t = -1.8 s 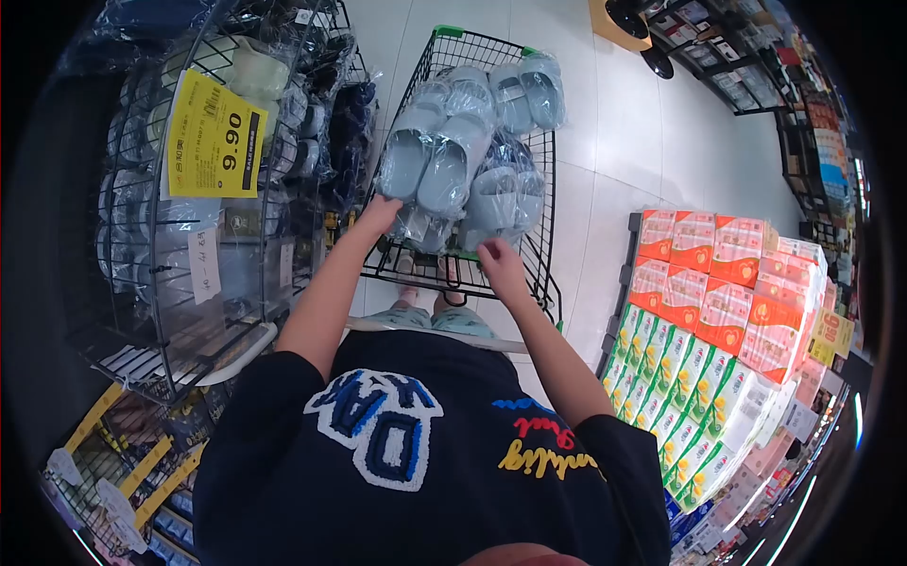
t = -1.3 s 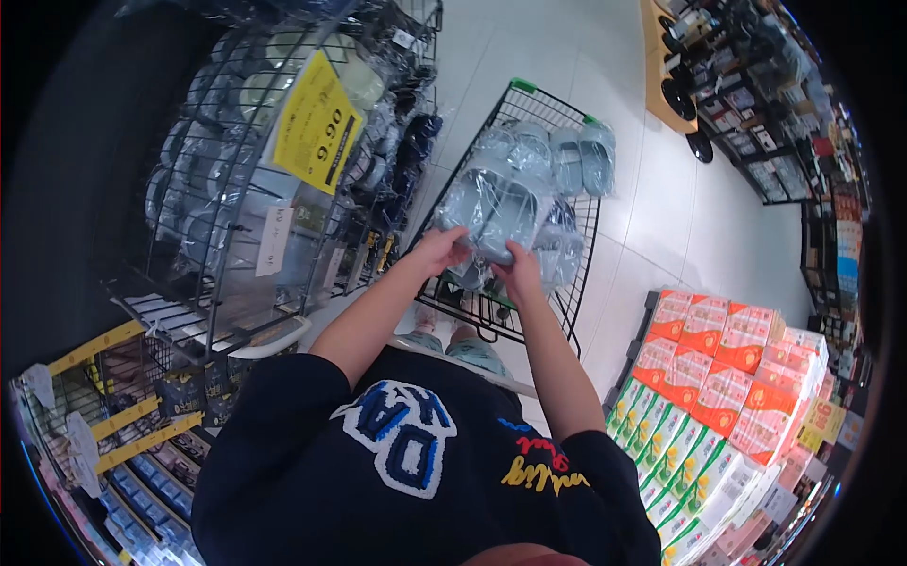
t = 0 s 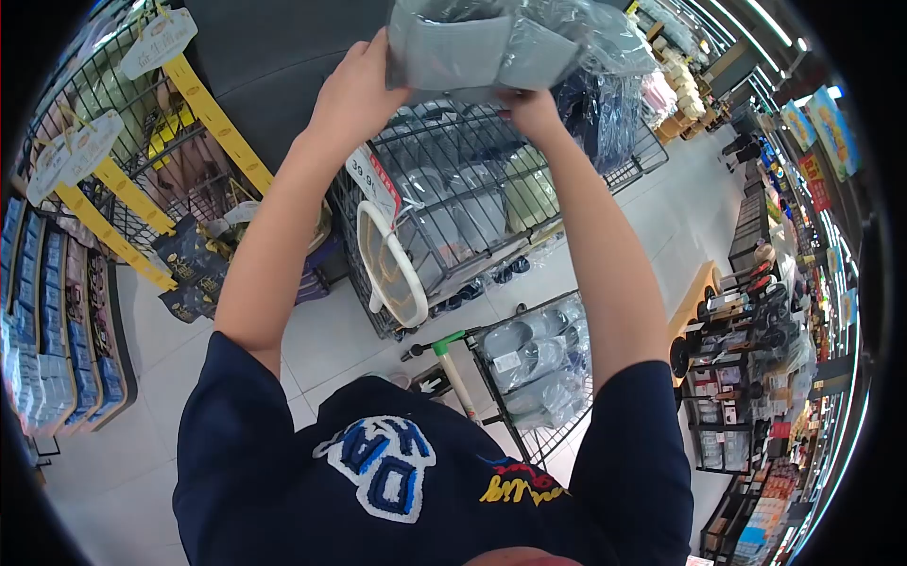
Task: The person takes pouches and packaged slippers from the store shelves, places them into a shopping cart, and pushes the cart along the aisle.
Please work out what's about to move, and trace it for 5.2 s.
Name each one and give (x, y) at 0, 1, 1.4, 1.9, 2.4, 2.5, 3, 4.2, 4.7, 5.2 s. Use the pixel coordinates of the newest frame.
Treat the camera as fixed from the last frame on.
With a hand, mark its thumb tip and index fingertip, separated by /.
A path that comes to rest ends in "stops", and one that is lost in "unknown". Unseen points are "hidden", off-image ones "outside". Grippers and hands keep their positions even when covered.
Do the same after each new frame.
grey slippers in clear plastic bag: (482, 45) (388, 42) (389, 53) (389, 53) (389, 53) (389, 53) (389, 53) hidden hidden hidden
grey slippers in clear plastic bag: (546, 400) (546, 400) (546, 400) (546, 400) (551, 399) (547, 401) (569, 414) (489, 41) (410, 61) (402, 54)
left hand: (406, 88)/(389, 47) (346, 85)/(307, 47) (492, 230)/(509, 177) (548, 375)/(556, 364) (566, 387)/(571, 363) (564, 389)/(567, 371) (576, 411)/(583, 400) (440, 5)/outside (353, 19)/(338, 4) (431, 95)/(411, 22)
right hand: (496, 93)/(497, 81) (431, 96)/(443, 67) (505, 90)/(511, 69) (617, 394)/(613, 388) (558, 415)/(546, 411) (558, 413)/(544, 409) (564, 431)/(552, 423) (540, 45)/(557, 36) (444, 49)/(481, 42) (455, 64)/(508, 59)

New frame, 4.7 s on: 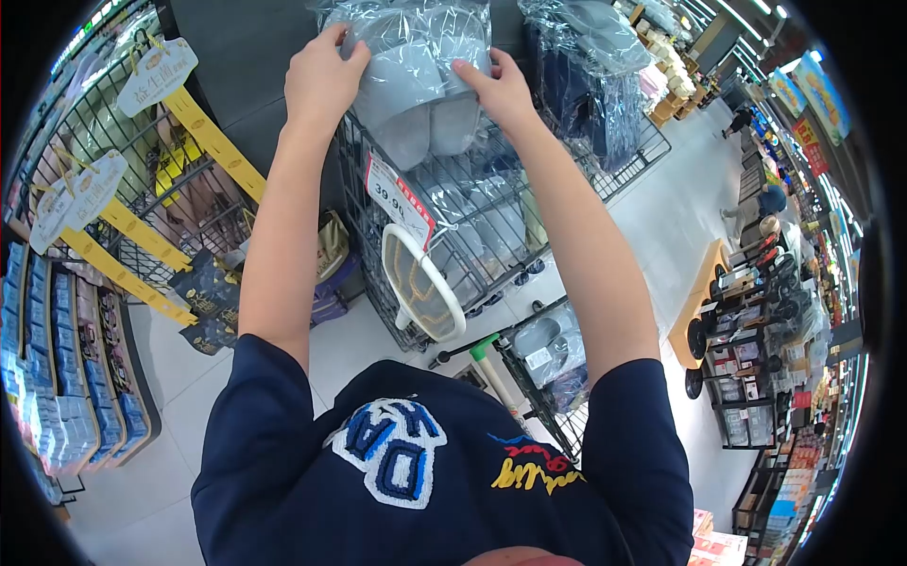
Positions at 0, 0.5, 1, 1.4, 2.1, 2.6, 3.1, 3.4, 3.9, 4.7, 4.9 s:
grey slippers in clear plastic bag: (418, 78) (410, 71) (390, 76) stops
grey slippers in clear plastic bag: (546, 347) (546, 347) (546, 347) (556, 344) (546, 346) (666, 326) (659, 127) (522, 87) (474, 106) (464, 111) (445, 116)
left hand: (364, 41)/(344, 26) (469, 123)/(444, 49) (596, 315)/(614, 288) (555, 370)/(557, 350) (550, 390)/(554, 373) (620, 352)/(617, 315) (552, 212)/(539, 145) (449, 168)/(412, 113) (437, 159)/(382, 114) (435, 138)/(381, 106) (475, 179)/(436, 109)
right hand: (455, 65)/(488, 54) (471, 81)/(517, 70) (637, 272)/(619, 254) (567, 382)/(566, 381) (557, 371)/(553, 377) (673, 382)/(670, 365) (680, 243)/(677, 214) (562, 152)/(554, 139) (497, 138)/(489, 134) (508, 150)/(504, 148) (520, 149)/(516, 138)

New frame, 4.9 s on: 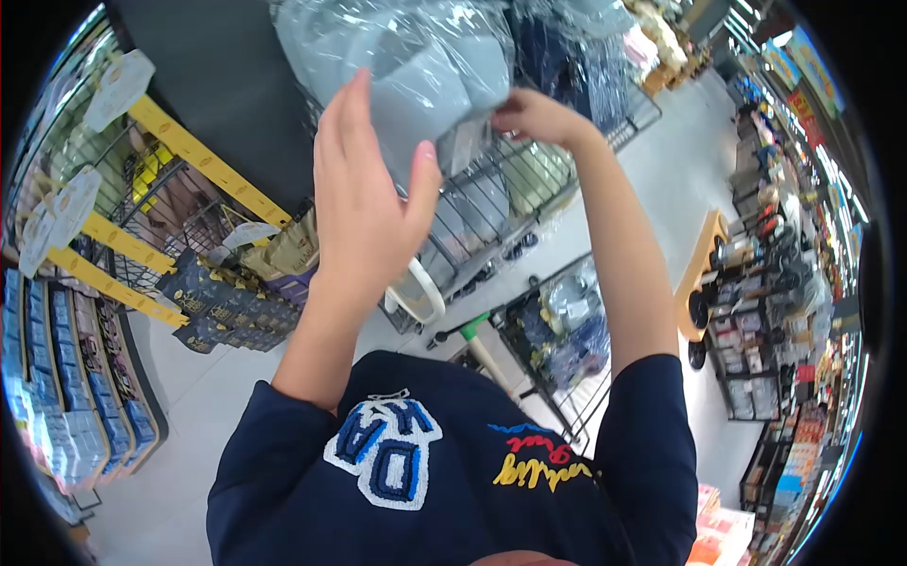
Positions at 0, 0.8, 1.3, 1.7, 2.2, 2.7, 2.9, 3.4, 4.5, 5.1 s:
grey slippers in clear plastic bag: (574, 299) (574, 299) (574, 299) (577, 293) (582, 296) (677, 225) (702, 171) (494, 96) (477, 124) (477, 124)
left hand: (424, 150)/(372, 80) (556, 349)/(560, 341) (596, 318)/(596, 309) (573, 308)/(567, 292) (587, 352)/(591, 334) (639, 333)/(649, 311) (653, 273)/(673, 223) (481, 166)/(413, 76) (561, 274)/(573, 199) (519, 357)/(526, 338)
right hand: (493, 118)/(490, 108) (574, 363)/(567, 356) (606, 313)/(606, 311) (597, 298)/(605, 316) (595, 308)/(608, 311) (695, 259)/(705, 250) (729, 226)/(736, 207) (567, 125)/(559, 87) (571, 164)/(567, 123) (550, 385)/(548, 388)

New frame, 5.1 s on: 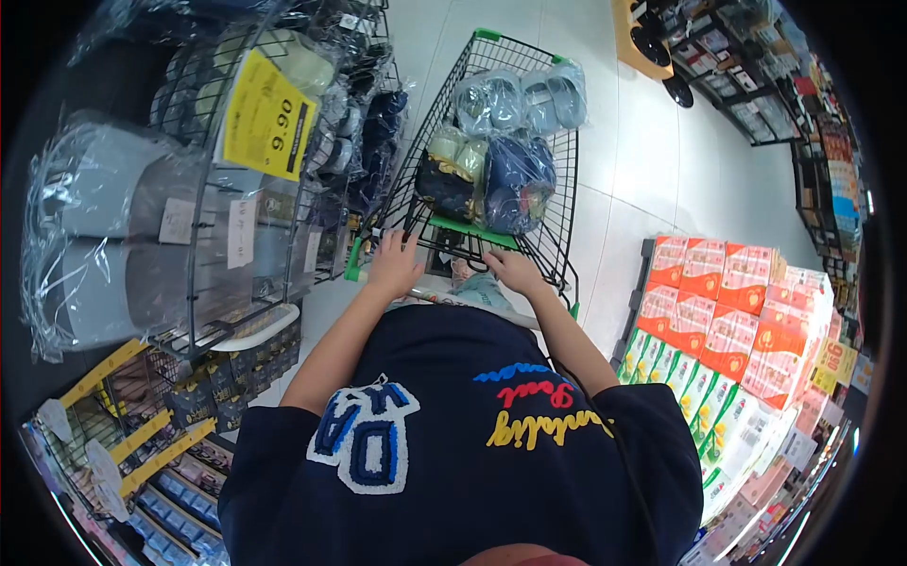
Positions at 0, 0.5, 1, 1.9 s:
black wire shopping cart with green trim: (489, 170) (497, 167) (510, 155) (507, 146)
left hand: (419, 257)/(413, 234) (436, 258)/(434, 237) (449, 237)/(449, 217) (444, 219)/(446, 202)
right hand: (481, 257)/(490, 253) (500, 244)/(506, 256) (522, 222)/(527, 239) (518, 208)/(526, 223)

